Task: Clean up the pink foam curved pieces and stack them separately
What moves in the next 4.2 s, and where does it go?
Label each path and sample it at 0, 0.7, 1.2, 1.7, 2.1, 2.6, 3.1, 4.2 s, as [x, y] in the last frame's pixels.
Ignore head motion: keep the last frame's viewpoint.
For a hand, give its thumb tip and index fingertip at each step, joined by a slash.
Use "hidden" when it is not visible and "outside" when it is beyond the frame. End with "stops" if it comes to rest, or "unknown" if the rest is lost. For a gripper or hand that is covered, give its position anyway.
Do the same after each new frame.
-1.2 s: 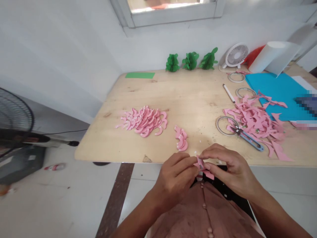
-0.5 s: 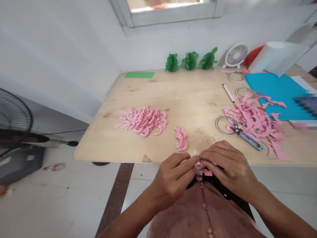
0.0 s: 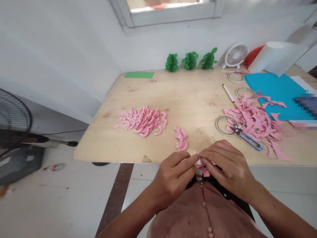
left hand: [194, 170]/[199, 171] [194, 170]/[201, 172] [194, 170]/[201, 173] [194, 167]/[193, 172] [196, 169]/[196, 173] [198, 172]/[200, 177] [198, 170]/[198, 175] [201, 166]/[199, 171]
right hand: [205, 158]/[199, 162] [205, 159]/[199, 159] [205, 156]/[201, 161] [216, 147]/[215, 150] [209, 156]/[206, 154] [199, 166]/[200, 168] [201, 160]/[201, 166] [202, 161]/[200, 165]

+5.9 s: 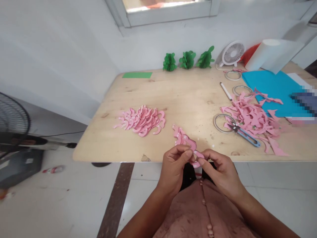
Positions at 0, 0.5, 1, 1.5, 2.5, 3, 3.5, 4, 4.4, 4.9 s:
pink foam wavy cutout: [196, 153] [197, 148] [198, 146] [200, 144] [198, 145] [198, 147] [197, 151] [197, 152] [195, 152] [194, 153]
left hand: [193, 152]/[191, 153] [194, 147]/[193, 151] [196, 146]/[194, 150] [196, 158]/[192, 146] [200, 164]/[206, 159] [198, 164]/[202, 161] [201, 164]/[200, 165] [201, 163]/[201, 165] [203, 164]/[199, 168] [197, 167]/[200, 171]
right hand: [198, 159]/[197, 167] [199, 157]/[198, 164] [200, 157]/[200, 164] [201, 153]/[201, 158] [201, 154]/[200, 157] [200, 156]/[200, 162] [197, 159]/[199, 167] [197, 159]/[200, 168] [196, 161]/[197, 168] [197, 162]/[197, 166]

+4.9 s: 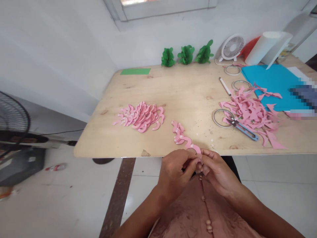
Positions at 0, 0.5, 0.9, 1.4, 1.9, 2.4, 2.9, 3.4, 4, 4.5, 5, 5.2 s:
pink foam wavy cutout: [193, 147] [196, 143] [197, 143] [200, 141] [200, 140] [198, 140] [198, 141] [198, 141] [198, 140] [199, 140] [197, 140] [196, 140]
left hand: [196, 160]/[198, 163] [195, 158]/[198, 161] [194, 159]/[198, 159] [193, 159]/[196, 158] [190, 157]/[194, 158] stops
right hand: [196, 155]/[195, 159] [196, 153]/[197, 160] [198, 154]/[199, 162] [197, 155]/[197, 160] [196, 155]/[196, 158] [195, 153]/[195, 156] [195, 154]/[195, 155] [195, 155]/[196, 157] [196, 155]/[196, 155] [196, 156]/[197, 156] [196, 153]/[196, 151] [195, 151]/[195, 150]

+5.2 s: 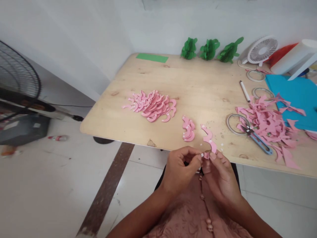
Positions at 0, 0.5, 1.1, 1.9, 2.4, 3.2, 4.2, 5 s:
pink foam wavy cutout: [210, 141] [209, 142] [209, 144] [208, 145] [205, 145] [203, 144] [201, 149] [203, 151]
left hand: [202, 156]/[205, 161] [201, 160]/[206, 164] [208, 162]/[205, 164] [208, 159]/[205, 166] [202, 163]/[207, 162] [208, 156]/[204, 155] [204, 153]/[207, 153] [204, 154]/[203, 147]
right hand: [208, 153]/[207, 152] [208, 154]/[207, 154] [206, 157]/[206, 160] [207, 157]/[206, 163] [206, 155]/[202, 161] [206, 159]/[203, 163] [208, 156]/[202, 159] [213, 156]/[209, 163]

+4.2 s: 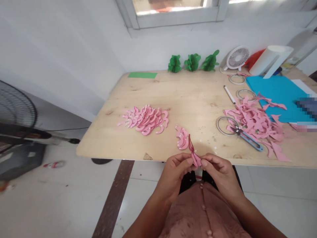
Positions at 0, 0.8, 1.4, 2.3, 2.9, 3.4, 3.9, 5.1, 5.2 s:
pink foam wavy cutout: [194, 155] [196, 157] [196, 160] [194, 160] [195, 163] [194, 164] [193, 161] stops
left hand: [196, 159]/[199, 159] [196, 160]/[195, 153] [196, 167]/[197, 152] [200, 163]/[198, 152] [197, 161]/[196, 154] [196, 159]/[194, 157] [197, 159]/[195, 158] [197, 164]/[196, 157] [197, 164]/[196, 157]
right hand: [201, 161]/[196, 165] [205, 160]/[203, 168] [204, 162]/[204, 171] [204, 165]/[203, 172] [205, 162]/[205, 171] [204, 162]/[204, 170] [205, 165]/[201, 164] stops

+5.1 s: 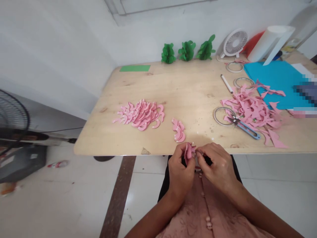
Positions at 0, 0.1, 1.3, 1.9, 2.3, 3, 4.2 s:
pink foam wavy cutout: [190, 152] [190, 152] [191, 152] [196, 145] [196, 147] [194, 148] [192, 146]
left hand: [194, 156]/[193, 149] [193, 156]/[193, 149] [195, 148]/[192, 144] [195, 149]/[194, 139] [196, 149]/[192, 145] [194, 147]/[191, 148] [196, 150]/[193, 138]
right hand: [200, 153]/[196, 156] [199, 152]/[196, 156] [207, 150]/[203, 146] [202, 147]/[200, 147] [201, 151]/[198, 152] [198, 151]/[196, 154] [197, 159]/[193, 159]

